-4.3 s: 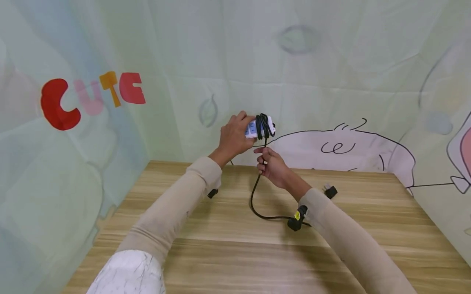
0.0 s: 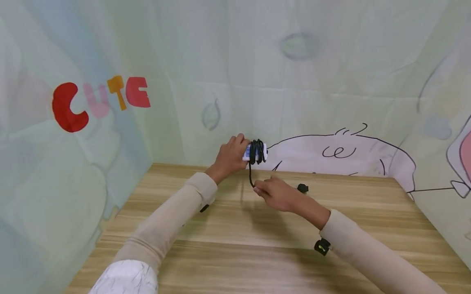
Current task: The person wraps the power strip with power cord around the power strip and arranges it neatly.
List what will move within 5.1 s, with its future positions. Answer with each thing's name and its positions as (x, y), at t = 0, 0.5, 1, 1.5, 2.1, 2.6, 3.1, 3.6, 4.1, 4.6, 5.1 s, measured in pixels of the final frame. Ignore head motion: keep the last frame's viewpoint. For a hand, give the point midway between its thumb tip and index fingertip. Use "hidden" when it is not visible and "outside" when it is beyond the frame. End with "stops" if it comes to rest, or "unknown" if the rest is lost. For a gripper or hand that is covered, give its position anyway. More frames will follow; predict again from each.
white power strip with black cord: (255, 152) (257, 160) (263, 164) (269, 165) (270, 158) (272, 154) (266, 144) (264, 150) (262, 151) (260, 152) (260, 157)
left hand: (238, 151) (243, 158) (247, 162) (253, 163) (253, 156) (256, 153) (250, 145) (249, 150) (247, 152) (244, 154) (244, 159)
right hand: (249, 191) (257, 172) (261, 154) (265, 148) (264, 140) (270, 147) (261, 161) (257, 172) (256, 178) (257, 183) (257, 181)

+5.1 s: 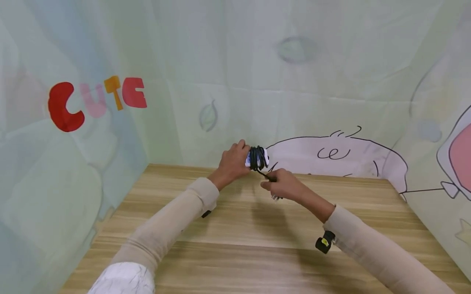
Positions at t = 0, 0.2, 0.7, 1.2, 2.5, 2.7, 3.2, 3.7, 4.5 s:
white power strip with black cord: (256, 158) (257, 162) (258, 170) (262, 174) (264, 182) stops
left hand: (240, 160) (241, 164) (244, 170) (247, 173) (250, 186) (252, 183) (250, 180) (250, 178) (253, 181)
right hand: (253, 182) (250, 180) (252, 174) (257, 163) (254, 173) (256, 173) (260, 179) stops

